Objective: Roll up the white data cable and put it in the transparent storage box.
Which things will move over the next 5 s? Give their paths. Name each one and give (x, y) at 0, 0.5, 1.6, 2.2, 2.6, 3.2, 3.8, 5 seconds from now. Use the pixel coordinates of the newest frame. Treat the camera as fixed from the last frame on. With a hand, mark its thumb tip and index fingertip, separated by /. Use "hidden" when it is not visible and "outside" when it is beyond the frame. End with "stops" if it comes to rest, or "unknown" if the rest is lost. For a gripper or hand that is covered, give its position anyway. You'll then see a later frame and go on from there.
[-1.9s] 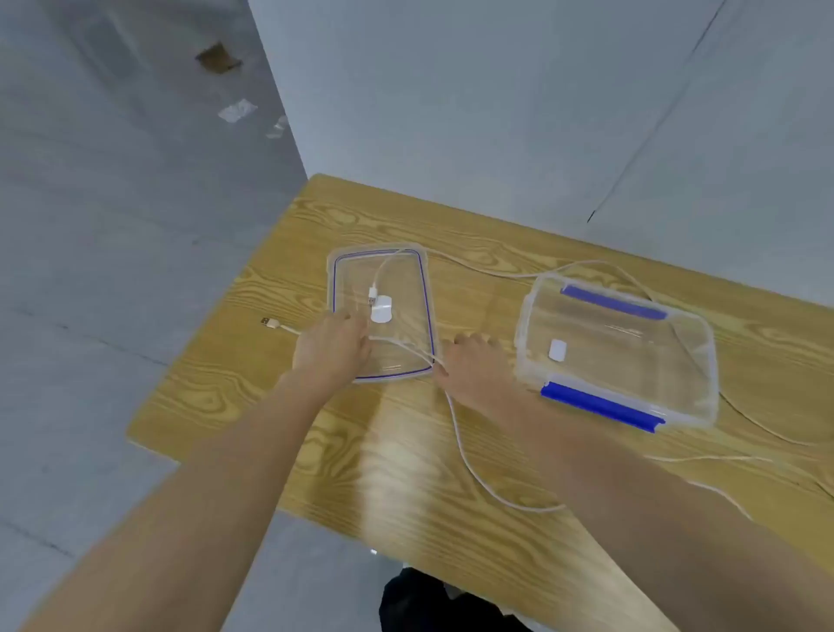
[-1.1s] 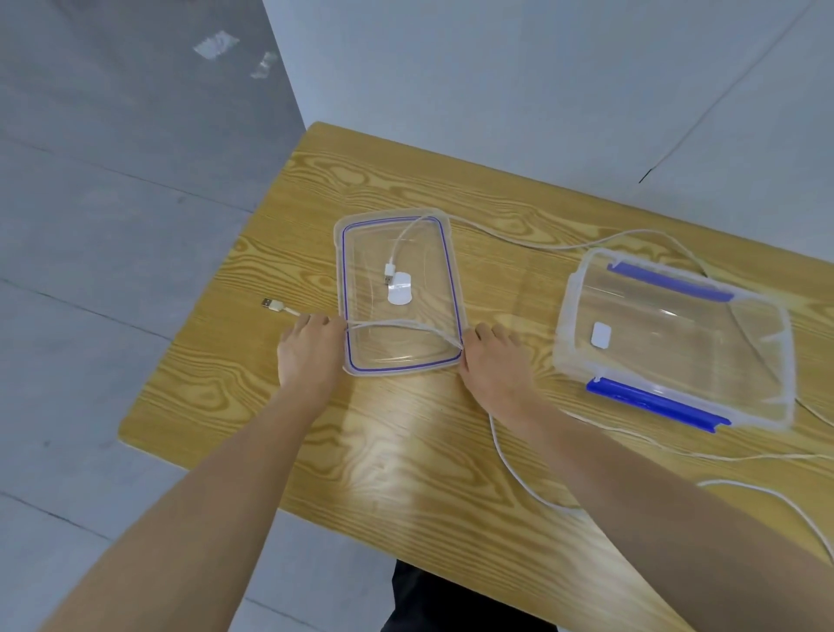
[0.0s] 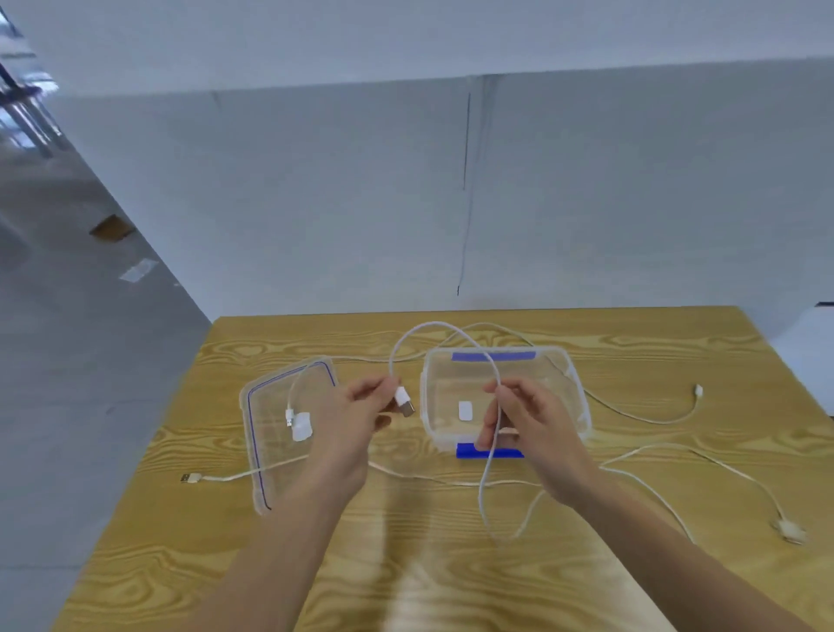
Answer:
white data cable: (483, 482) (526, 449) (598, 387) (588, 376) (584, 361) (570, 356) (578, 319) (561, 345)
left hand: (396, 379)/(407, 384) (506, 390)/(503, 390) (589, 418)/(603, 442) (533, 427)/(542, 452) (513, 399)/(530, 417) (500, 345)/(522, 335) (597, 341)/(602, 340) (443, 369)/(452, 381)
right hand: (500, 390)/(481, 392) (547, 378)/(524, 370) (602, 307)/(581, 325) (681, 279)/(642, 263) (688, 288)/(648, 297) (651, 321)/(606, 340) (607, 321)/(564, 338) (622, 278)/(612, 305)

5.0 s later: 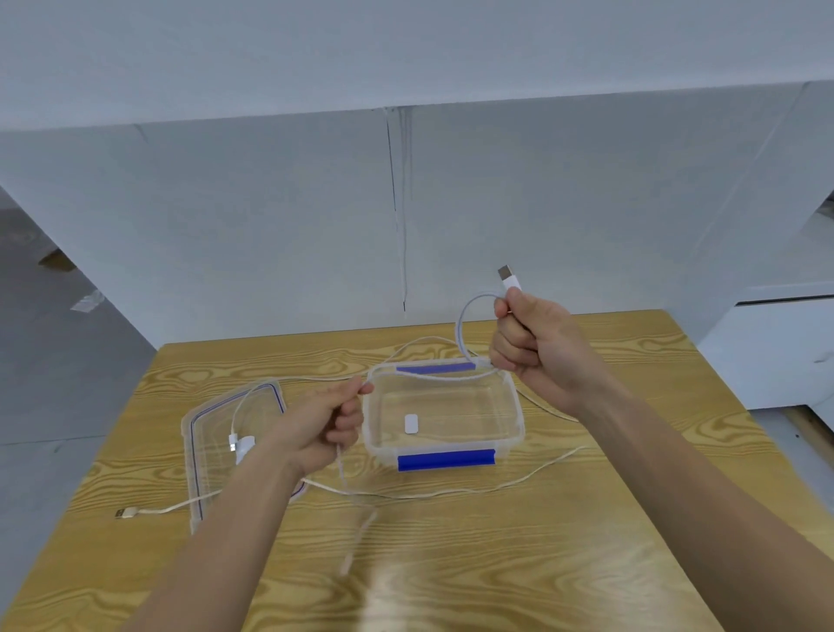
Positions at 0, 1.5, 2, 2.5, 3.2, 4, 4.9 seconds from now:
white data cable: (465, 354) (471, 347) (474, 339) (465, 355) (438, 387) (448, 382) (440, 376)
left hand: (362, 384)/(370, 395) (478, 373)/(491, 338) (416, 420)/(419, 432) (317, 418)/(312, 408) (414, 314)/(422, 309) (459, 357)/(434, 319) (411, 327)/(425, 347)
right hand: (511, 290)/(500, 315) (490, 322)/(471, 341) (509, 299)/(507, 324) (495, 300)/(508, 332) (460, 341)/(460, 376) (463, 367)/(467, 376) (469, 372)/(429, 359)

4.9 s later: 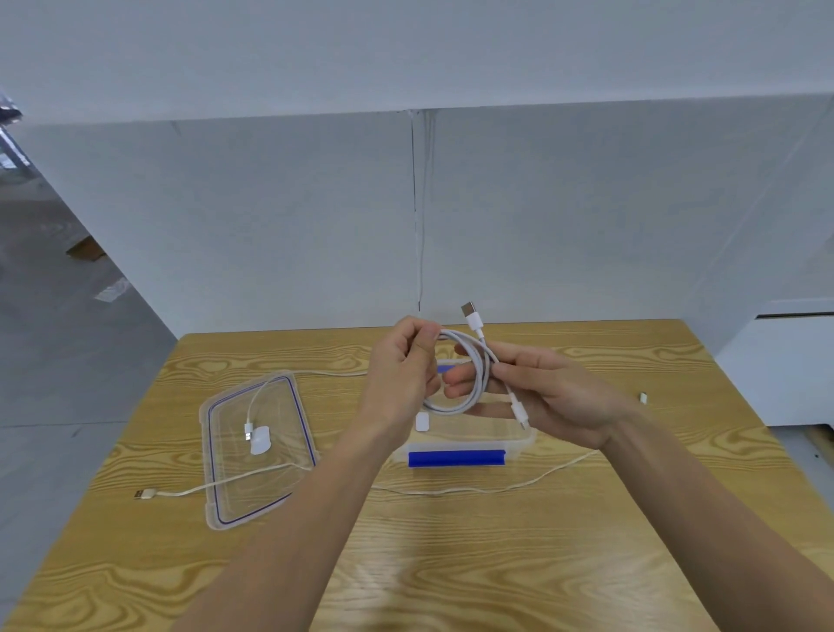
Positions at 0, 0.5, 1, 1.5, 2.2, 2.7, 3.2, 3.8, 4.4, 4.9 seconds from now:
white data cable: (457, 371) (460, 379) (443, 373) (447, 369) (443, 396) (435, 395) (430, 399) (427, 445) (426, 442) (402, 425)
left hand: (430, 323)/(443, 342) (435, 331)/(450, 348) (415, 328)/(434, 340) (415, 330)/(432, 340) (422, 368)/(422, 347) (417, 378)/(414, 371) (413, 376)/(405, 382) (407, 410)/(408, 416) (407, 404)/(408, 409) (366, 406)/(367, 402)
right hand: (486, 369)/(447, 354) (485, 383)/(459, 369) (460, 368)/(447, 372) (457, 370)/(443, 352) (459, 403)/(444, 363) (446, 393)/(436, 372) (444, 397)/(429, 383) (434, 426)/(433, 430) (431, 422)/(433, 421) (403, 423)/(408, 417)

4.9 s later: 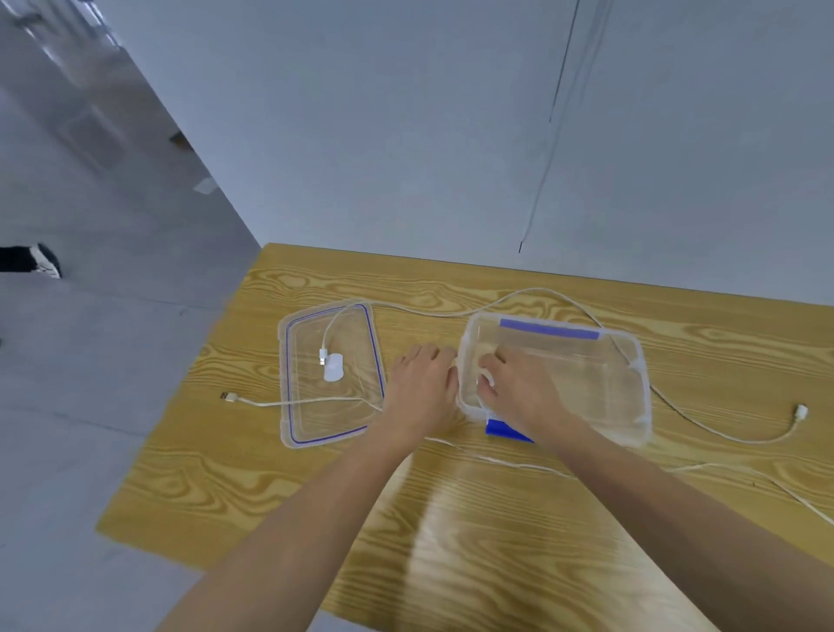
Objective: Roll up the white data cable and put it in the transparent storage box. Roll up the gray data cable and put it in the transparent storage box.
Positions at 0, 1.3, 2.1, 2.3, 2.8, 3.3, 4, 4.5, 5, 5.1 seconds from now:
white data cable: (483, 384) (505, 399) stops
gray data cable: (537, 289) (537, 289) (548, 279) (577, 278) (581, 218) (648, 255) (720, 273) (827, 285) (743, 296) (735, 293)
left hand: (452, 365)/(452, 358) (341, 317)/(340, 306) (335, 284)/(347, 282) (351, 271)/(362, 267) (438, 217)/(448, 207) (593, 207)/(594, 198) (797, 276)/(796, 279) (765, 360)/(752, 395) (783, 240)/(833, 240) (818, 237)/outside
right hand: (488, 387)/(494, 382) (408, 309)/(415, 304) (439, 266)/(444, 268) (460, 240)/(467, 250) (590, 220)/(577, 237) (702, 208)/(660, 199) outside outside outside outside

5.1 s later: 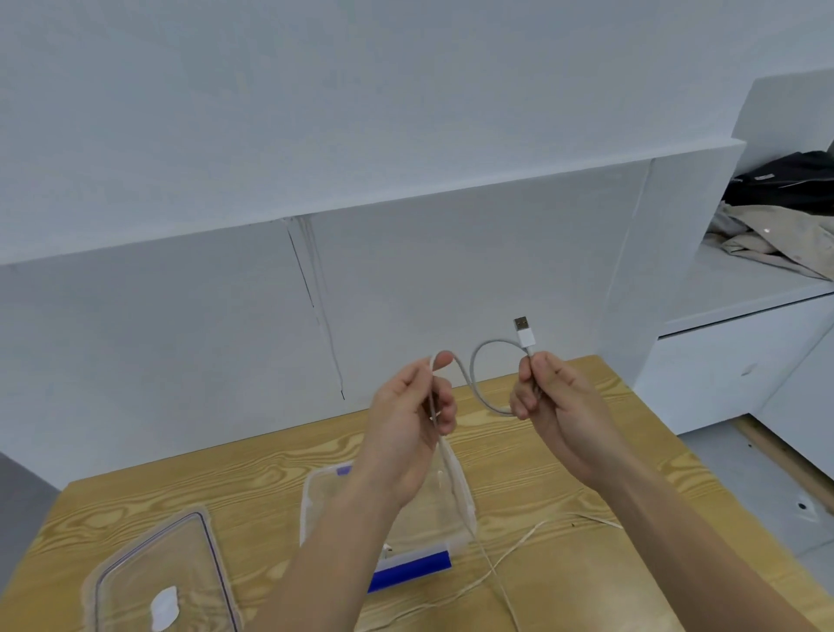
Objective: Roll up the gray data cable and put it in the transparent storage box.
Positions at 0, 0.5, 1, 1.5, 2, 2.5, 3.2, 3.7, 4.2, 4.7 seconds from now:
gray data cable: (482, 384) (449, 371) (437, 374) (445, 372) (440, 380) (404, 403) (386, 398) (381, 390) (417, 379) (389, 390)
left hand: (431, 368)/(455, 359) (463, 379)/(467, 391) (451, 392)/(453, 369) (396, 434)/(400, 441) (314, 467)/(309, 496) (312, 409)/(333, 391) (370, 397)/(379, 396) (385, 419)/(400, 386) (330, 484)/(341, 492) (266, 485)/(264, 486)
right hand: (535, 358)/(522, 381) (469, 386)/(435, 391) (451, 381)/(421, 387) (469, 343)/(458, 365) (456, 343)/(451, 372) (417, 375)/(409, 403) (375, 395)/(338, 402) (387, 381)/(355, 396) (431, 348)/(428, 369) (401, 350)/(412, 385)

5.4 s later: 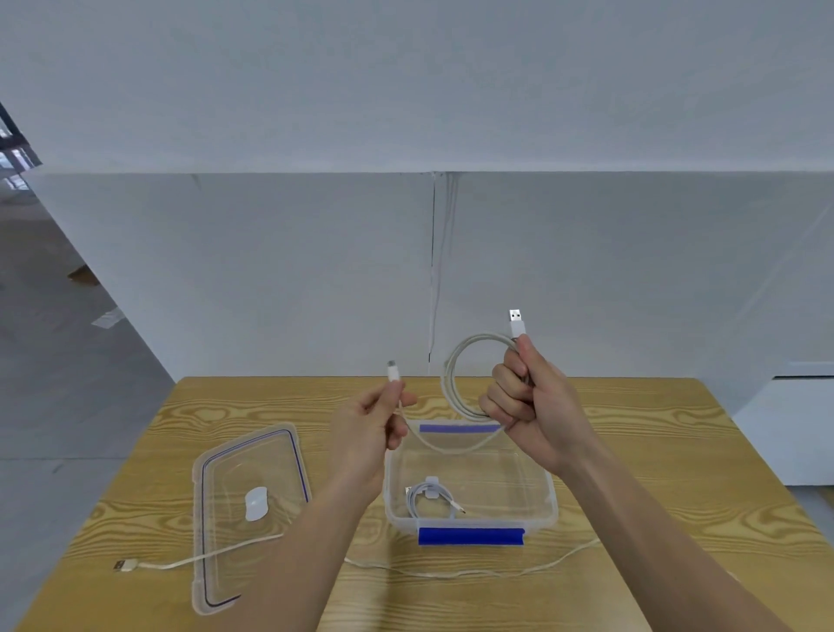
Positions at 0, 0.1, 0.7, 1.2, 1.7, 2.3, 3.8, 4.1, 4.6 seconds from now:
gray data cable: (476, 378) (467, 380) (462, 383) (466, 381) (455, 385) (430, 402) (440, 438) (450, 448) (482, 470)
left hand: (397, 387)/(409, 387) (421, 388)/(440, 387) (454, 412)/(463, 362) (387, 332)/(399, 333) (401, 371)/(413, 372) (401, 343)/(442, 338) (435, 411)/(438, 398) (440, 419)/(436, 413) (469, 447)/(471, 444)
right hand: (520, 335)/(528, 376) (511, 337)/(518, 377) (502, 340)/(506, 377) (509, 346)/(511, 381) (490, 331)/(504, 373) (462, 346)/(473, 385) (456, 392)/(440, 417) (471, 431)/(458, 430) (505, 457)/(498, 468)

